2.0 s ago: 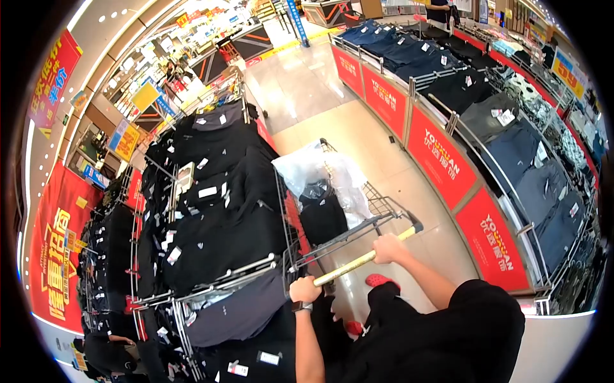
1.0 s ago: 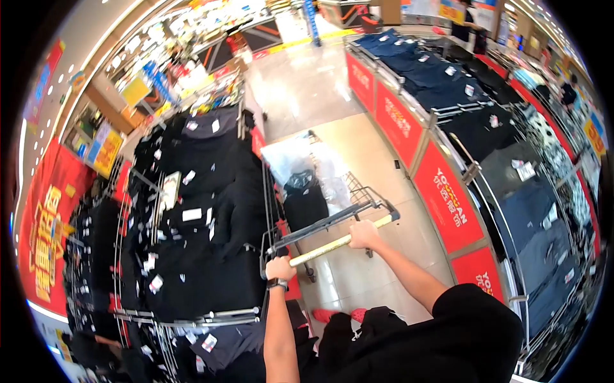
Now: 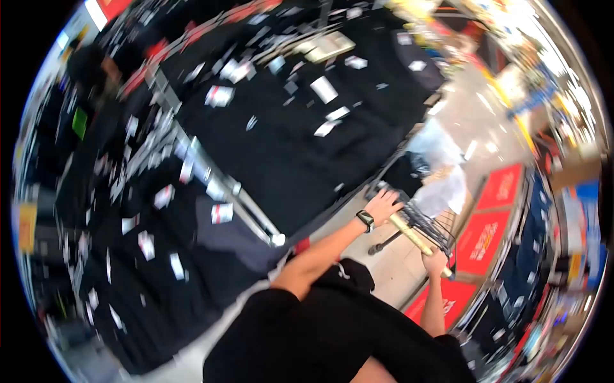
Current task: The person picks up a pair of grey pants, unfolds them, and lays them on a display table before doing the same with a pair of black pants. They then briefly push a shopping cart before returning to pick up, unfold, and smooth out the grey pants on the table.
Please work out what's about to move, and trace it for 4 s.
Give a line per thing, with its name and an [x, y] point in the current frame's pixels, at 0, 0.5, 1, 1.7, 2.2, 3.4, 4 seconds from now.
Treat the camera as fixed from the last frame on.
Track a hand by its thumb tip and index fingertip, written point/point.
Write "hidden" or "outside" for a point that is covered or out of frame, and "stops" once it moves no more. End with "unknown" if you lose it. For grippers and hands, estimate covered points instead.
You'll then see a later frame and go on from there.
shopping cart: [424, 199] [414, 191] [418, 197] [412, 211] [418, 226] [397, 235] [366, 252]
grey pants: [235, 239] [235, 238] [244, 243] [255, 241] [261, 247] [254, 254] [229, 266]
left hand: [383, 220]/[388, 206] [242, 244]/[223, 244] [235, 245]/[231, 236] [197, 247]/[189, 240] [200, 249]/[197, 241] [233, 263]/[231, 263] [182, 267]/[183, 268]
right hand: [422, 251]/[428, 252] [426, 244]/[432, 245] [424, 251]/[431, 252] [423, 278]/[430, 277] [424, 293]/[430, 292] [407, 311]/[411, 307] [381, 325]/[375, 320]

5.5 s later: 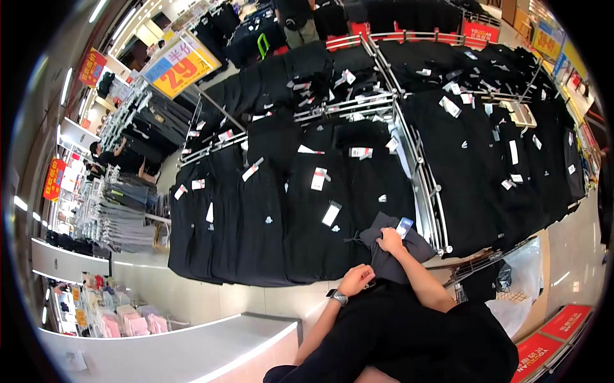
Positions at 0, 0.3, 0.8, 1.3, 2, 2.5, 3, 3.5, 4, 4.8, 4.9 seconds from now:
grey pants: [398, 251] [374, 242] [403, 264] [379, 275] [355, 280] [352, 266] [342, 275] [353, 294] [357, 266] [415, 281] [412, 279]
left hand: [373, 273]/[371, 273] [367, 261]/[356, 234] [371, 297]/[364, 286] [366, 302]/[348, 300] [316, 264]/[299, 259] [293, 245]/[275, 243] [308, 259]/[305, 239] [367, 284]/[363, 266] [295, 208]/[291, 203] [422, 267]/[410, 258] [417, 267]/[409, 253]
right hand: [377, 241]/[382, 230] [379, 258]/[376, 244] [435, 236]/[441, 239] [404, 268]/[403, 249] [414, 282]/[429, 268] [432, 241]/[444, 239] [387, 253]/[401, 252] [362, 264]/[364, 255] [405, 283]/[404, 277] [407, 275]/[413, 263] [408, 270]/[413, 261]

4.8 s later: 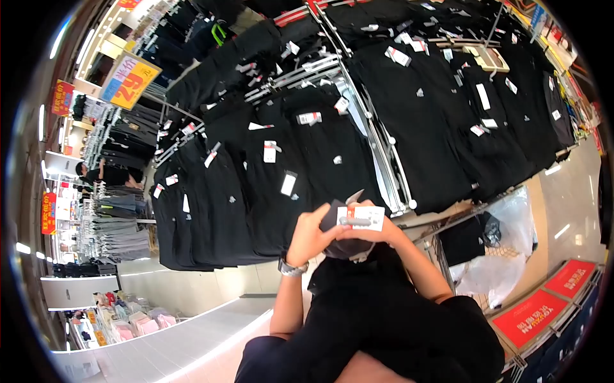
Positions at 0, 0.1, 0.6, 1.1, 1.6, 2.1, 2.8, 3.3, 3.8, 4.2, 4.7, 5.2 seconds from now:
grey pants: [347, 241] [344, 239] [329, 231] [306, 222] [313, 216] [317, 217] [315, 242] [311, 241] [311, 218] [291, 239] [300, 238] [296, 225]
left hand: [348, 225]/[334, 217] [343, 226]/[332, 211] [297, 249]/[298, 238] [264, 220]/[260, 215] [265, 214]/[261, 208] [266, 213]/[256, 207] [306, 225]/[298, 217] [309, 241]/[304, 221] [272, 254]/[268, 265] [281, 240]/[271, 218] [278, 212]/[275, 209] [238, 193]/[239, 195]
right hand: [340, 235]/[346, 222] [341, 230]/[346, 219] [360, 206]/[369, 194] [353, 194]/[357, 171] [366, 193]/[374, 165] [375, 189]/[383, 164] [368, 222]/[382, 182] [298, 226]/[304, 222] [322, 162]/[326, 164] [288, 216]/[295, 207] [307, 235]/[310, 219] [339, 205]/[348, 198]

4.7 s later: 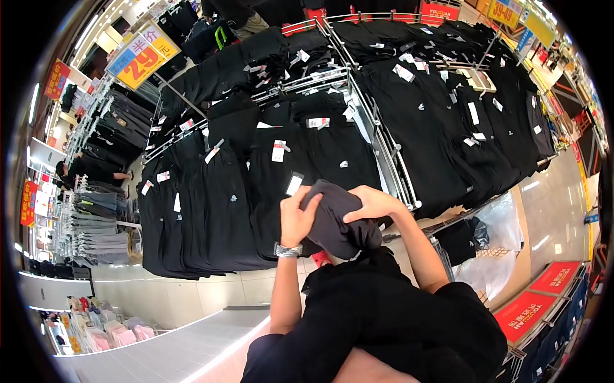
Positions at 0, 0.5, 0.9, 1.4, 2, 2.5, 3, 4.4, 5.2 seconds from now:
grey pants: [338, 222] [332, 210] [355, 217] [389, 192] [341, 200] [336, 207] [355, 188] [303, 199] [299, 206]
left hand: [318, 195]/[314, 192] [272, 176]/[270, 179] [310, 228]/[314, 219] [376, 244]/[385, 233] [286, 149]/[284, 149] [332, 152]/[330, 146] [330, 233]/[330, 221] [274, 205]/[271, 200] [280, 197]/[281, 198]
right hand: [346, 219]/[342, 206] [375, 190]/[380, 186] [384, 174]/[386, 167] [388, 158]/[383, 152] [388, 185]/[388, 181] [350, 183]/[346, 170] [346, 140]/[349, 138] [305, 154]/[311, 144] [302, 179]/[304, 171]

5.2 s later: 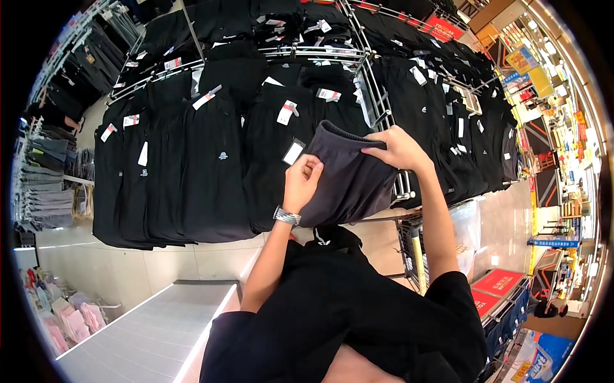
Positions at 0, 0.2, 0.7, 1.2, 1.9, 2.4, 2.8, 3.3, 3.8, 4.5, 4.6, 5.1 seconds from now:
grey pants: [347, 177] [356, 175] [377, 173] [387, 158] [391, 157] [384, 162] [381, 165] [380, 169] [377, 178] [392, 173] [392, 173] [400, 175]
left hand: [320, 164]/[319, 165] [332, 167]/[329, 170] [362, 163]/[363, 168] [393, 161]/[391, 165] [386, 168]/[382, 173] [383, 168]/[380, 172] [382, 156]/[383, 163] [374, 155]/[375, 162] [364, 157]/[356, 151] [371, 140]/[365, 135] [364, 139]/[358, 134] [371, 160]/[369, 139]
right hand: [366, 150]/[364, 142] [369, 147]/[366, 138] [387, 141]/[383, 135] [392, 157]/[389, 161] [402, 146]/[395, 149] [392, 175]/[386, 146] [378, 171]/[381, 153] [381, 170]/[384, 155] [382, 178]/[379, 163] [409, 174]/[402, 167] [413, 172]/[408, 169] [402, 161]/[400, 157]

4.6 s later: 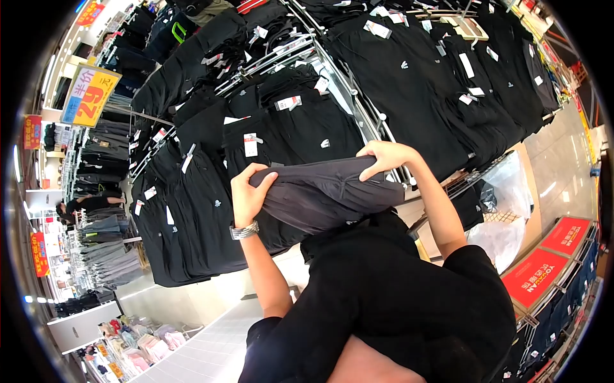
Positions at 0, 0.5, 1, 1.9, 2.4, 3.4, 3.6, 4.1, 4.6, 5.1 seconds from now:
grey pants: [328, 193] [331, 198] [335, 213] [278, 264] [280, 274] [295, 337] [297, 335] [317, 274] [317, 262] [300, 269]
left hand: [275, 173]/[268, 170] [291, 192]/[279, 171] [318, 209]/[313, 204] [200, 249]/[205, 246] [194, 274]/[199, 271] [226, 370]/[253, 367] [227, 371]/[255, 364] [281, 273]/[276, 284] [279, 276]/[277, 268] [242, 271]/[244, 258]
right hand: [361, 180]/[362, 173] [325, 181]/[331, 171] [313, 180]/[318, 180] [358, 261]/[351, 247] [377, 228]/[377, 225] [297, 305]/[280, 274] [309, 288]/[300, 270] [310, 254]/[308, 251] [336, 227]/[337, 226] [340, 213]/[352, 208]

